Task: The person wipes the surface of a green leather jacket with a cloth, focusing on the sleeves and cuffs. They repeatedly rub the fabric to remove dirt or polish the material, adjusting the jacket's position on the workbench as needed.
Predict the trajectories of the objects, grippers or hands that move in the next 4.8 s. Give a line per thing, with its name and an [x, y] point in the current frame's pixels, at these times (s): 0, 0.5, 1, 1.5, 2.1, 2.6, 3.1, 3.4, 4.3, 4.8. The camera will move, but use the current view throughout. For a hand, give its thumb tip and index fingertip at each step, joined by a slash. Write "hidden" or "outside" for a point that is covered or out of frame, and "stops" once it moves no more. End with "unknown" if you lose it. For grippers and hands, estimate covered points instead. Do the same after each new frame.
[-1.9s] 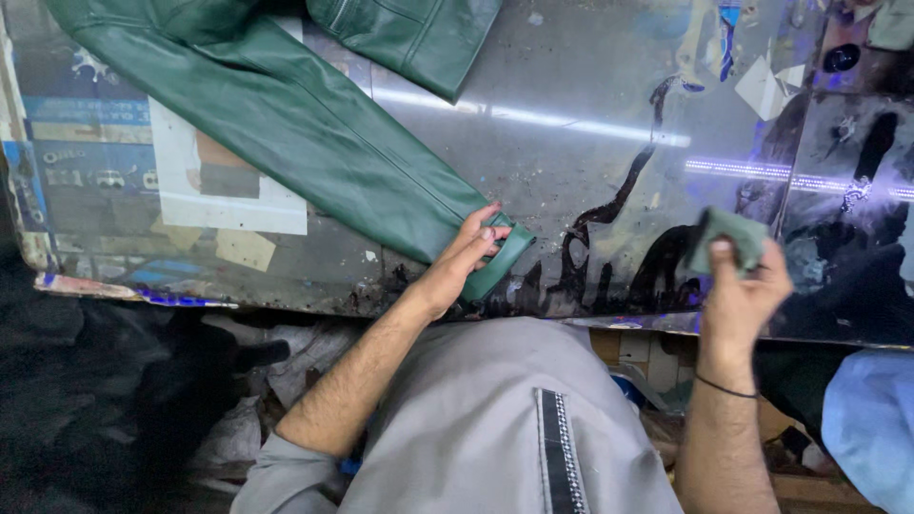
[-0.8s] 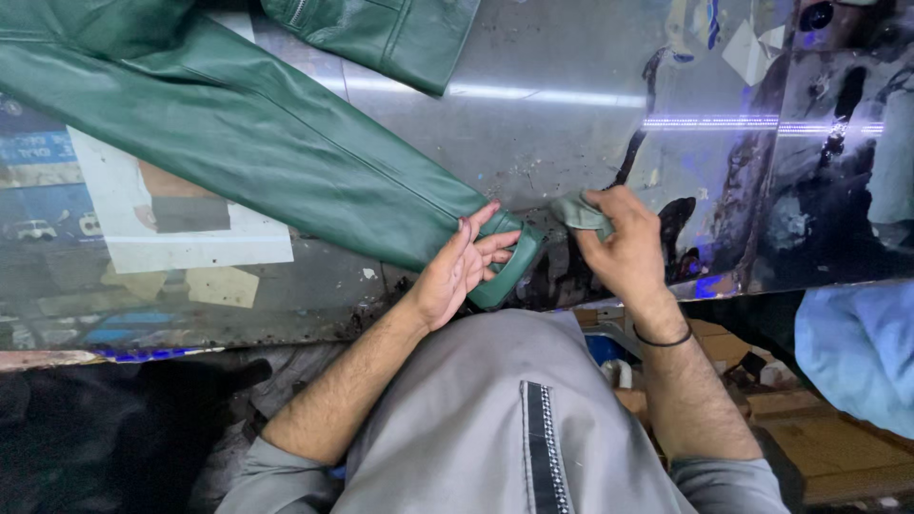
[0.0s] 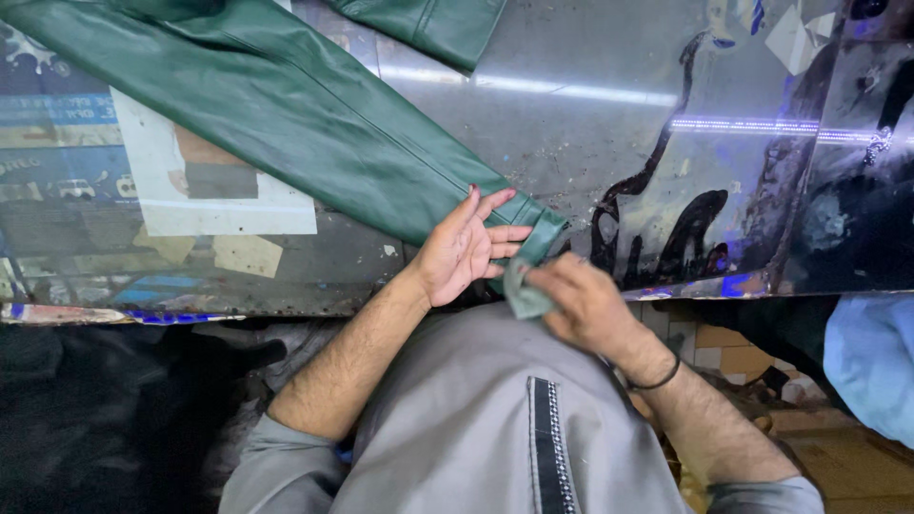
green leather jacket: [283, 97] [280, 101] [278, 99] [276, 88] [256, 30] [270, 46] [265, 55] [278, 66] [268, 83] [260, 93]
folded grey-green cloth: [527, 290] [567, 230] [557, 259] [580, 275] [599, 280] [595, 266] [558, 242] [552, 241] [560, 230] [567, 256]
left hand: [470, 187]/[513, 191] [464, 190]/[511, 192] [464, 199]/[503, 189] [491, 287]/[496, 240] [506, 274]/[531, 220] [511, 189]/[535, 176] [447, 231]/[483, 204] [445, 237]/[486, 205] [450, 197]/[511, 180] [470, 180]/[506, 158]
right hand: [552, 289]/[541, 261] [560, 261]/[558, 233] [567, 266]/[568, 241] [587, 281]/[583, 250] [597, 282]/[587, 265] [609, 276]/[589, 249] [562, 252]/[561, 223] [557, 239]/[557, 208] [565, 245]/[560, 208] [571, 270]/[563, 246]

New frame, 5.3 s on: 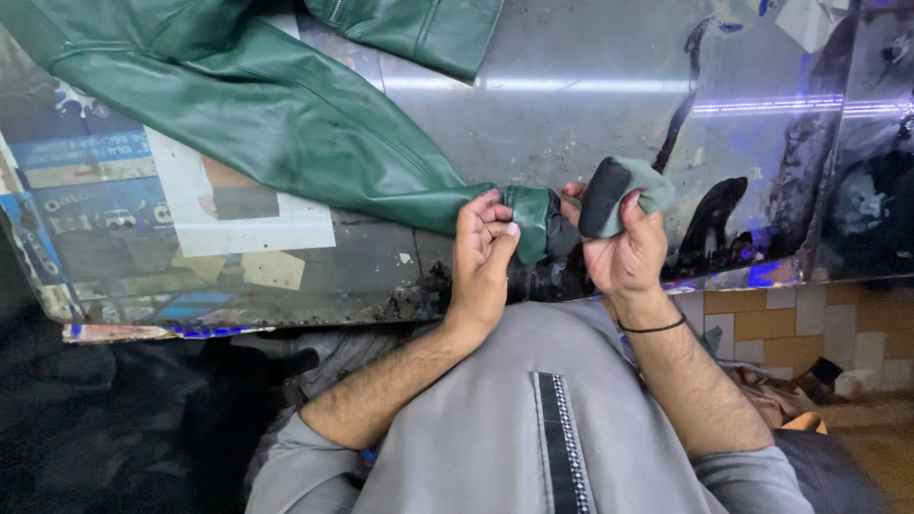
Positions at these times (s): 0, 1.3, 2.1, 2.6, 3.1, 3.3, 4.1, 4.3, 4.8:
green leather jacket: [293, 111] [295, 109] [301, 110] [292, 95] [311, 83] [310, 85] [297, 89] [293, 89] [290, 80]
folded grey-green cloth: [623, 196] [565, 222] [645, 229] [562, 225] [555, 198] [539, 224] [520, 217] [534, 256] [585, 211]
left hand: [516, 232]/[501, 197] [491, 181]/[535, 172] [527, 248]/[526, 208] [520, 224]/[526, 165] [477, 213]/[500, 164] [471, 211]/[495, 162] [459, 218]/[480, 170] [468, 230]/[476, 181] [492, 229]/[483, 218]
right hand: [640, 199]/[616, 174] [575, 228]/[566, 198] [644, 236]/[655, 214] [557, 229]/[577, 211] [561, 208]/[565, 186] [562, 223]/[555, 199] [529, 227]/[531, 201] [541, 271]/[543, 244] [598, 218]/[580, 188]

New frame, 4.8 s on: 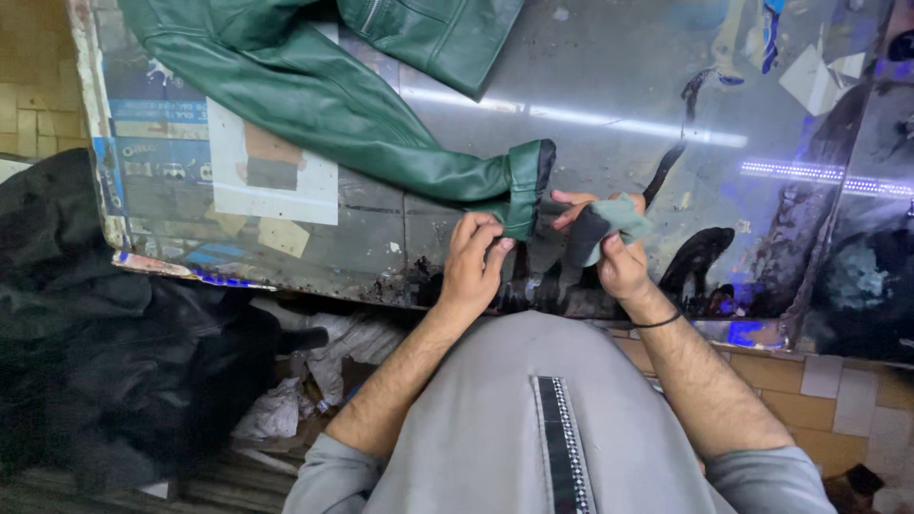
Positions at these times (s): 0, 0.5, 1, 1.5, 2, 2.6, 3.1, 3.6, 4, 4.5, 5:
green leather jacket: [328, 100] [336, 108] [349, 102] [348, 112] [338, 105] [340, 107] [329, 115] [316, 136] [315, 137] [321, 142] [330, 131]
folded grey-green cloth: [604, 227] [577, 255] [586, 279] [585, 278] [582, 272] [596, 239] [592, 225] [566, 246] [592, 194] [578, 195] [604, 192]
left hand: [512, 241]/[504, 229] [497, 213]/[490, 227] [517, 223]/[529, 212] [532, 251]/[511, 198] [524, 260]/[517, 220] [522, 274]/[514, 215] [524, 282]/[526, 216] [491, 226]/[526, 203] [493, 186]/[543, 172] [494, 144]/[554, 141] [504, 179]/[553, 170]
right hand: [615, 235]/[602, 203] [563, 268]/[565, 253] [603, 290]/[593, 254] [601, 276]/[557, 249] [599, 270]/[553, 241] [594, 248]/[597, 226] [600, 229]/[599, 207] [610, 247]/[561, 237] [606, 203]/[573, 193] [612, 215]/[583, 178] [612, 206]/[614, 174]

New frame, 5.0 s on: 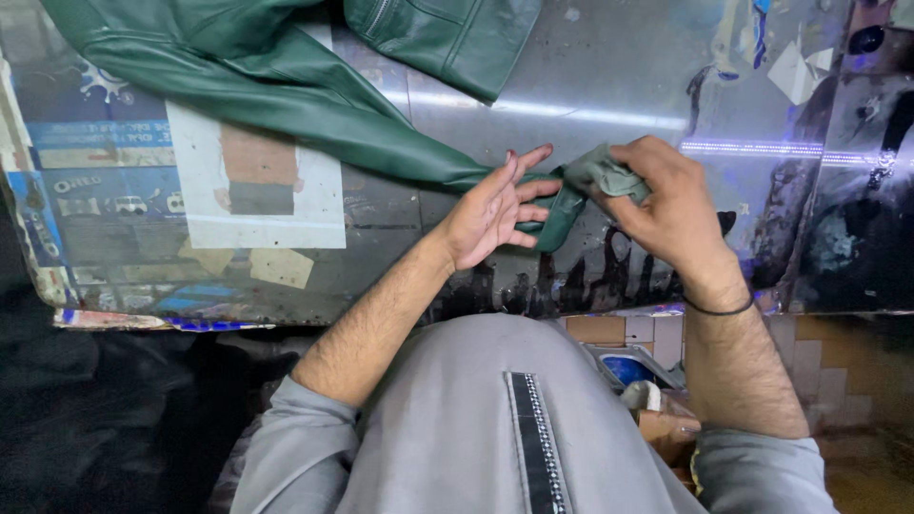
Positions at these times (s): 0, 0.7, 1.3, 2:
green leather jacket: [303, 89] [327, 58] [340, 50] [328, 61]
folded grey-green cloth: [604, 174] [556, 224] [552, 233] [624, 261]
left hand: [507, 156]/[545, 151] [487, 281]/[488, 245] [482, 240]/[479, 240] [527, 217]/[517, 217]
right hand: [610, 189]/[615, 157] [565, 225]/[542, 209] [566, 247]/[539, 226] [639, 262]/[615, 239]

